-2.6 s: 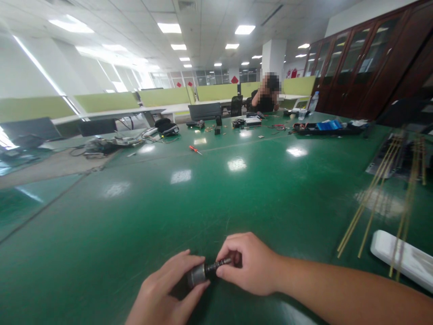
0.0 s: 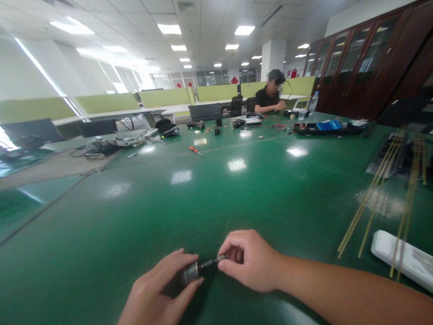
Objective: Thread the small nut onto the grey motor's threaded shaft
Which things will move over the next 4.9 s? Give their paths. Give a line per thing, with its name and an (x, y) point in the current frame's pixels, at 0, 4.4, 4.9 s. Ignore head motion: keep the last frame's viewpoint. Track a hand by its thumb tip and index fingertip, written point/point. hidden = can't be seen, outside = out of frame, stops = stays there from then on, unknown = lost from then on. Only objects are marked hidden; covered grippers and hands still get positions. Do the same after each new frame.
right hand: (221, 268)/(221, 264) outside/(202, 304) unknown

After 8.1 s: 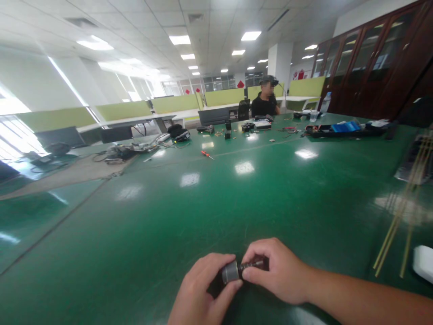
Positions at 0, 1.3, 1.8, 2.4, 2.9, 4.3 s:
grey motor with threaded shaft: (231, 272) (230, 273) (228, 273) (228, 273) (226, 271) (222, 269)
left hand: (235, 281)/(235, 261) (234, 283)/(233, 264) (233, 281)/(232, 264) (232, 282)/(230, 264) (231, 280)/(229, 263) (227, 277)/(225, 260)

